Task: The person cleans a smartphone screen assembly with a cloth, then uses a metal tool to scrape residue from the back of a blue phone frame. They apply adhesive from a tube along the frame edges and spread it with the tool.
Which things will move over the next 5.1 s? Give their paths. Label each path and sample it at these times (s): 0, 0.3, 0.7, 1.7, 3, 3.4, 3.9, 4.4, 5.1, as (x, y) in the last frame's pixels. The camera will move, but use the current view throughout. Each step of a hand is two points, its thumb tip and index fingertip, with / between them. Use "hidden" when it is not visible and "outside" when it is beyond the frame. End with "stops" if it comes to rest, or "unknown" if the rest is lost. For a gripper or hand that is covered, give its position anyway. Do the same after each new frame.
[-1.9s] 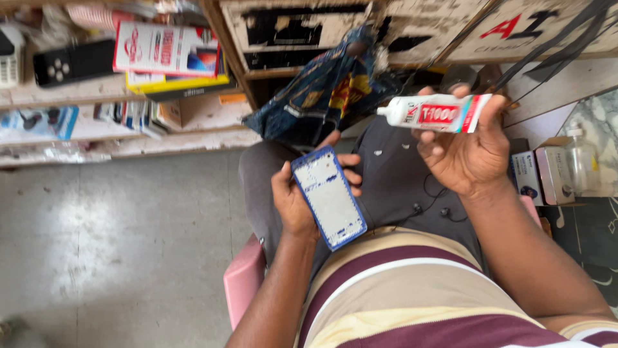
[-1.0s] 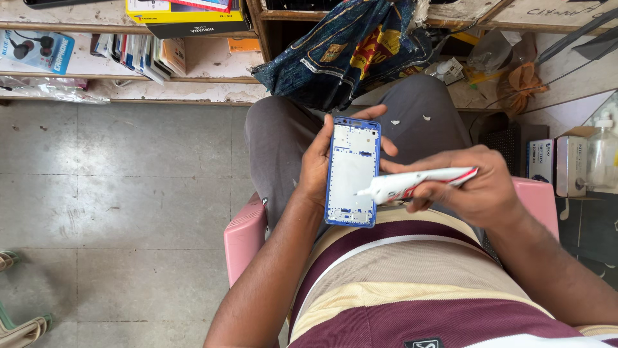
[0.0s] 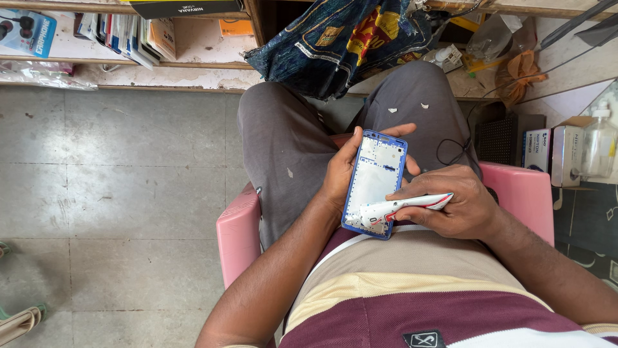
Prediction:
white and red T-7000 adhesive tube: (404, 207) (401, 208) (401, 206) (402, 197) (408, 178) (410, 169) (412, 161) (417, 151) (426, 137)
left hand: (357, 124)/(411, 125) (357, 124)/(412, 126) (357, 125)/(412, 125) (359, 124)/(412, 125) (358, 125)/(409, 126) (360, 125)/(413, 126) (359, 124)/(412, 127) (359, 124)/(413, 126) (358, 129)/(411, 160)
right hand: (401, 219)/(395, 200) (401, 219)/(394, 200) (401, 218)/(394, 200) (401, 206)/(393, 188) (408, 184)/(400, 171) (411, 172)/(405, 163) (412, 162)/(406, 153) (417, 150)/(411, 145) (423, 135)/(416, 128)

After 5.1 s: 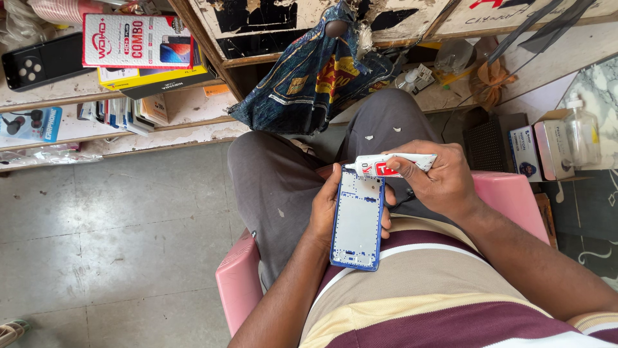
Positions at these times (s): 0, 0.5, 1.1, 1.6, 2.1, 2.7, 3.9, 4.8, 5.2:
blue phone frame: (358, 217) (360, 216) (356, 215) (354, 213) (354, 213) (349, 208) (333, 202) (321, 194) (317, 193)
white and red T-7000 adhesive tube: (393, 165) (399, 163) (406, 166) (412, 165) (413, 166) (400, 180) (394, 206) (399, 220) (400, 220)
left hand: (334, 163)/(387, 185) (335, 161)/(384, 185) (330, 155)/(375, 152) (325, 156)/(368, 149) (323, 158)/(361, 145) (318, 168)/(337, 136) (294, 164)/(317, 133) (280, 164)/(299, 126) (277, 170)/(294, 123)
right hand: (390, 164)/(384, 158) (395, 158)/(392, 153) (402, 162)/(400, 156) (408, 162)/(407, 158) (410, 163)/(409, 157) (397, 179)/(397, 167) (392, 210)/(391, 197) (397, 224)/(394, 211) (398, 224)/(394, 212)

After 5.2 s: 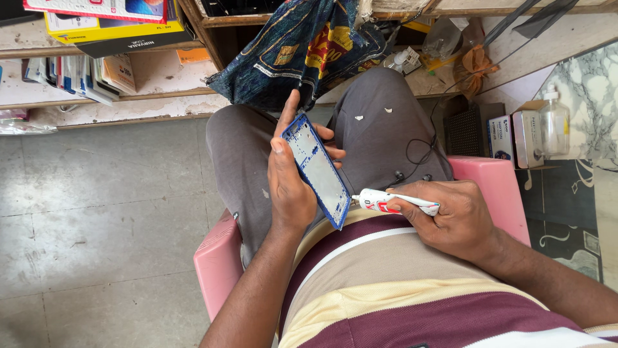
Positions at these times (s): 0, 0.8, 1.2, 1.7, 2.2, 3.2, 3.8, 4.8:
blue phone frame: (316, 171) (319, 175) (315, 172) (311, 170) (309, 169) (295, 164) (294, 164) (284, 167)
white and red T-7000 adhesive tube: (397, 203) (396, 201) (394, 209) (393, 217) (393, 219) (394, 209) (394, 210) (414, 173)
left hand: (275, 143)/(291, 94) (292, 196)/(302, 107) (284, 191)/(292, 102) (277, 189)/(283, 99) (272, 185)/(277, 99) (234, 173)/(251, 92) (233, 171)/(247, 89) (209, 145)/(246, 89)
right hand: (394, 207)/(391, 195) (395, 203)/(392, 192) (391, 211)/(389, 201) (391, 220)/(389, 209) (393, 221)/(391, 211) (395, 211)/(386, 201) (394, 212)/(385, 204) (428, 168)/(408, 169)

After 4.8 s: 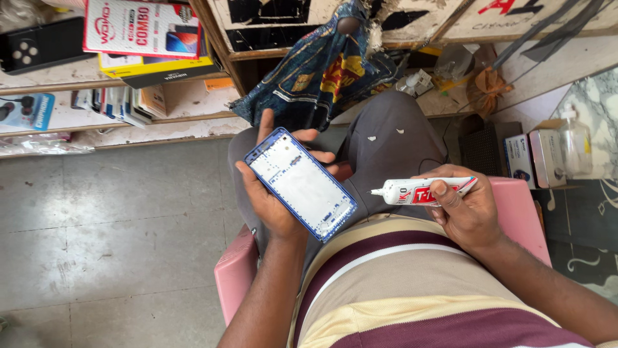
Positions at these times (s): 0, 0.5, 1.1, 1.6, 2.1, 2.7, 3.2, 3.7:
blue phone frame: (300, 185) (310, 192) (317, 196) (321, 198) (334, 205) (339, 206) (340, 207) (346, 212)
white and red T-7000 adhesive tube: (426, 191) (429, 181) (435, 163) (430, 162) (431, 163) (410, 152) (394, 141) (381, 149)
left hand: (232, 164)/(266, 112) (246, 160)/(285, 113) (258, 159)/(300, 116) (261, 160)/(305, 118) (278, 164)/(324, 120) (289, 160)/(333, 121) (296, 151)/(345, 123) (306, 155)/(351, 127)
right hand: (439, 186)/(420, 187) (446, 176)/(423, 177) (459, 166)/(429, 154) (455, 164)/(424, 152) (451, 165)/(424, 154) (443, 157)/(406, 143) (411, 157)/(390, 137) (405, 155)/(384, 144)

